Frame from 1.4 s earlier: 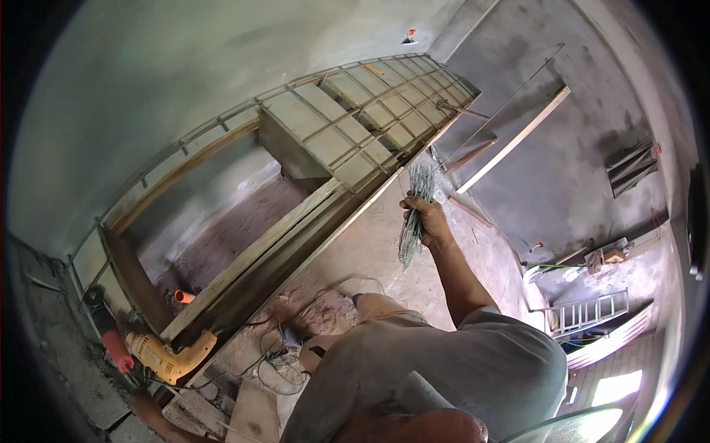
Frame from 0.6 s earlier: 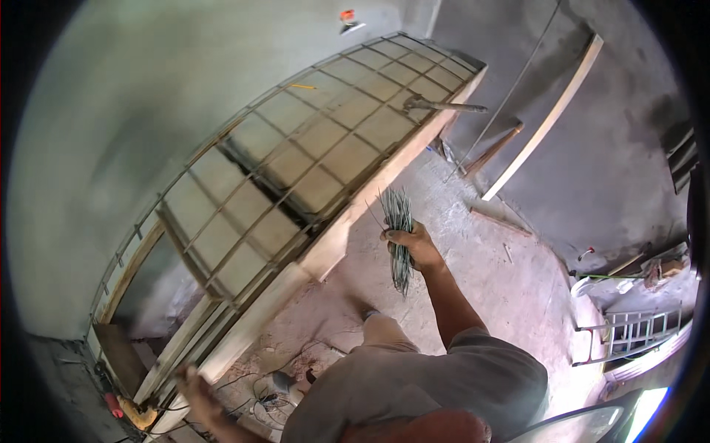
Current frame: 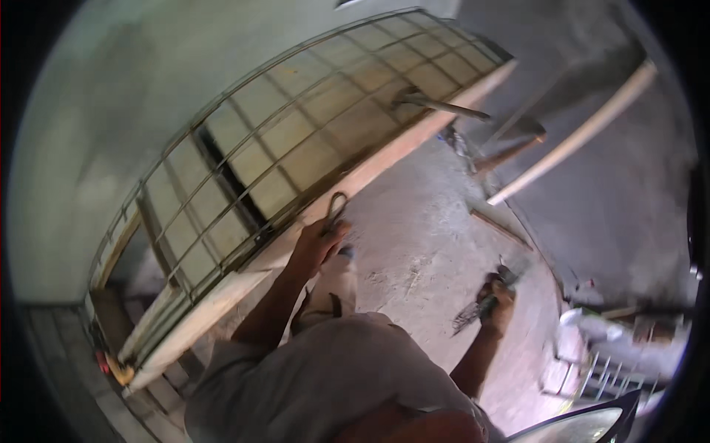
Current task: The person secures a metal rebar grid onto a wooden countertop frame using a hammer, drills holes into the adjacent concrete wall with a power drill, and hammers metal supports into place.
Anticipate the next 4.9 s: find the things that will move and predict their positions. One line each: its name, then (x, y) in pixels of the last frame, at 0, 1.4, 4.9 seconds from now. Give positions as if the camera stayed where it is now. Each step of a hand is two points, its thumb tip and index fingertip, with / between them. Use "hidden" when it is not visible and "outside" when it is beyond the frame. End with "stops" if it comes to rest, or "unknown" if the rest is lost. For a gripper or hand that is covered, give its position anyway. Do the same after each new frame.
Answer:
bundle of tie wires: (486, 297) hidden (334, 109)
metal wire-tying hook with loop handle: (335, 209) (262, 119) (194, 242)
left hand: (344, 225)/(344, 230) (253, 131)/(253, 132) (200, 242)/(203, 242)
right hand: (497, 280)/(500, 264) (488, 72)/(486, 71) (349, 109)/(330, 99)

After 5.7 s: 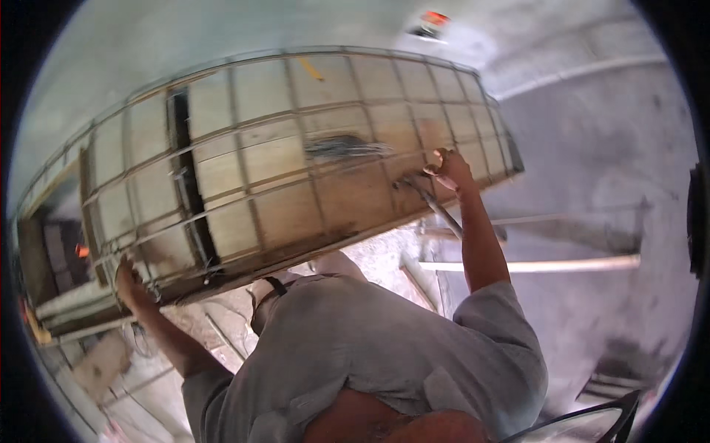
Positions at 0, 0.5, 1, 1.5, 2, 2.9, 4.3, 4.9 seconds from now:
metal wire-tying hook with loop handle: (149, 291) (269, 214) (360, 198) stops
claw hammer: (430, 202) (426, 194) (453, 188) (408, 153) (64, 185) hidden (26, 196) hidden
left hand: (124, 272)/(122, 265) (264, 236)/(267, 218) (346, 218)/(338, 204) (97, 224)/(105, 220) (88, 187)/(95, 180) (93, 173)/(98, 167) (91, 183)/(96, 178) (86, 175)/(93, 167)
right hand: (418, 164)/(430, 147) (436, 203)/(438, 200) (441, 205)/(442, 205) (412, 152)/(393, 158) (107, 167)/(102, 143) (22, 193)/(23, 193) (42, 166)/(39, 156) unknown

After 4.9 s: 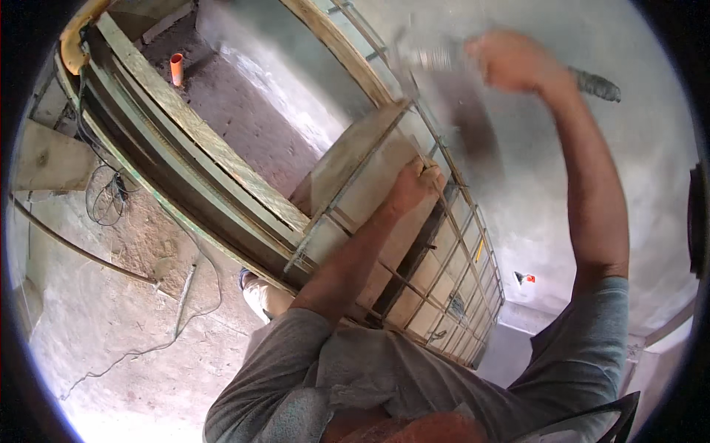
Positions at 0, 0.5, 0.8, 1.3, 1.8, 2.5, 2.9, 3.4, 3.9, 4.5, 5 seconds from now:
claw hammer: (488, 63) (498, 28) (501, 101) (567, 208) (483, 307) (433, 348) (425, 343) (434, 338) (405, 355) (390, 356) (457, 297)
left hand: (439, 167)/(438, 167) (440, 166)/(440, 165) (436, 165)/(436, 163) (396, 161)/(397, 166) (390, 152)/(393, 156) (375, 137)/(375, 142) (386, 140)/(381, 144) (396, 155)/(392, 160) (398, 159)/(394, 166) (395, 158)/(389, 165) (404, 186)/(400, 188)
right hand: (489, 60)/(480, 56) (485, 49)/(478, 39) (500, 98)/(493, 93) (560, 231)/(569, 224) (469, 315)/(471, 317) (423, 358)/(425, 358) (414, 354)/(416, 352) (417, 343)/(418, 339) (389, 357)/(391, 361) (372, 359)/(377, 360) (441, 310)/(448, 302)

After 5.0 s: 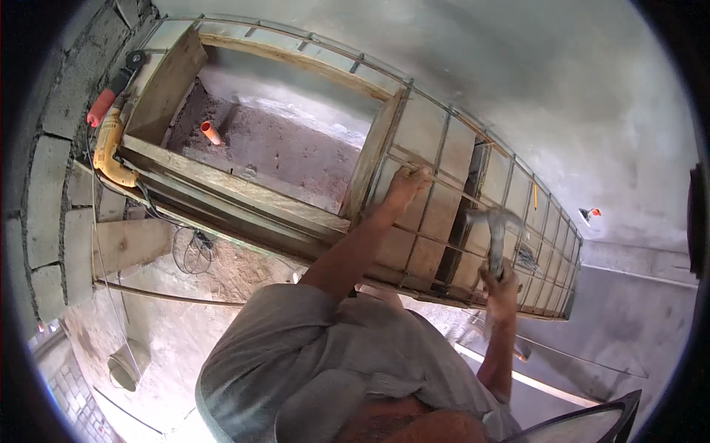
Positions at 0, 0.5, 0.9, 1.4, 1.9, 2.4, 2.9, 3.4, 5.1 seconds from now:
claw hammer: (496, 253) (417, 121) (416, 93) (434, 102) (516, 167) (504, 257) (478, 289) (482, 308) (380, 317)
left hand: (425, 167)/(426, 168) (424, 170)/(424, 171) (427, 145)/(432, 146) (426, 198)/(424, 190) (383, 174)/(374, 165) (351, 178)/(356, 173) (328, 164)/(332, 162) (353, 179)/(343, 165) (342, 382)/(331, 382)
right hand: (482, 268)/(489, 259) (409, 123)/(405, 120) (421, 106)/(425, 86) (446, 119)/(447, 100) (505, 186)/(513, 181) (495, 265)/(499, 265) (473, 300)/(475, 295) (473, 317)/(474, 310) (368, 324)/(369, 315)

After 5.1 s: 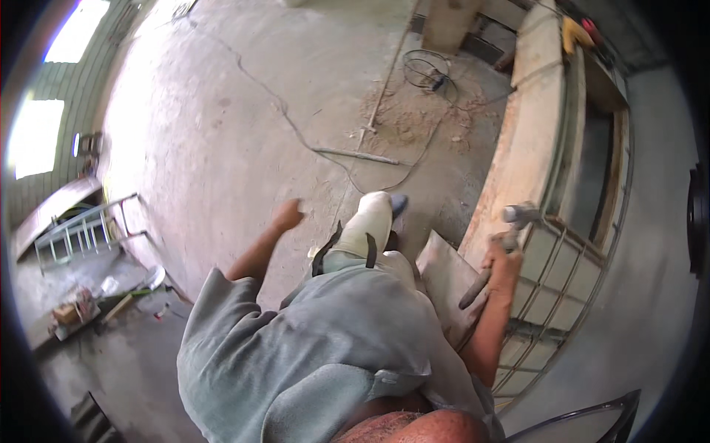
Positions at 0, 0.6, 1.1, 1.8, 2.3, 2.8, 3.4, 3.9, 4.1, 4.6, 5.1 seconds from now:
claw hammer: (501, 248) (393, 171) (271, 62) (185, 34) (159, 24) (143, 18) (131, 14) (124, 11) (120, 10) (123, 1) outside
left hand: (305, 213)/(301, 200) (239, 234)/(240, 236) (189, 169)/(191, 174) (148, 133)/(151, 137) (123, 95)/(123, 99) (114, 99)/(115, 103) (104, 53)/(106, 54) (109, 27)/(111, 28) (111, 23)/(113, 24) (113, 13)/(114, 14) (117, 10)/(117, 10)
right hand: (495, 236)/(498, 238) (386, 187)/(400, 184) (270, 72)/(275, 69) (185, 39)/(186, 35) (166, 37)/(166, 34) (142, 23)/(143, 21) (142, 24)/(142, 24) (123, 14)/(124, 13) (119, 12)/(120, 11) (121, 3)/(122, 2) outside

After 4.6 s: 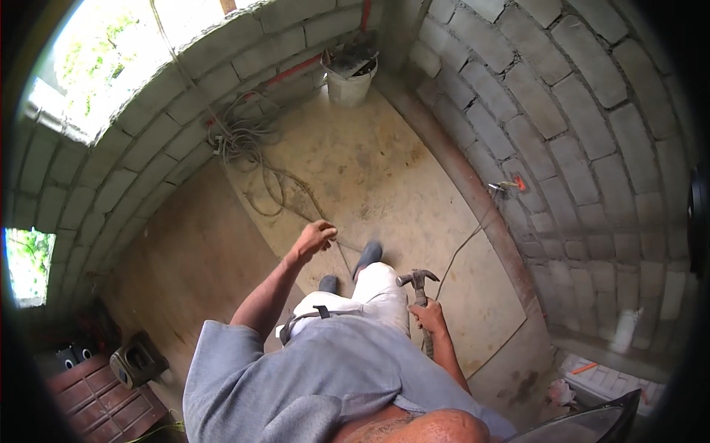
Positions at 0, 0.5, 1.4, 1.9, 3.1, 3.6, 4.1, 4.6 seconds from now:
claw hammer: (422, 301) (446, 191) (433, 165) (429, 150) (398, 222) (418, 168) (402, 183) (409, 178)
rectangular plastering trowel: (351, 58) (351, 58) (351, 58) (351, 58) (355, 64) (348, 74) (351, 73) (356, 74)
left hand: (335, 227)/(336, 228) (333, 128)/(331, 132) (342, 72)/(341, 72) (335, 67)/(335, 68) (339, 72)/(338, 75) (330, 72)/(328, 73) (333, 76)/(329, 77) (340, 76)/(336, 80)
right hand: (411, 304)/(417, 307) (439, 195)/(445, 199) (426, 167)/(432, 168) (422, 152)/(427, 154) (382, 221)/(389, 221) (406, 169)/(411, 170) (393, 185)/(398, 186) (398, 178)/(402, 181)

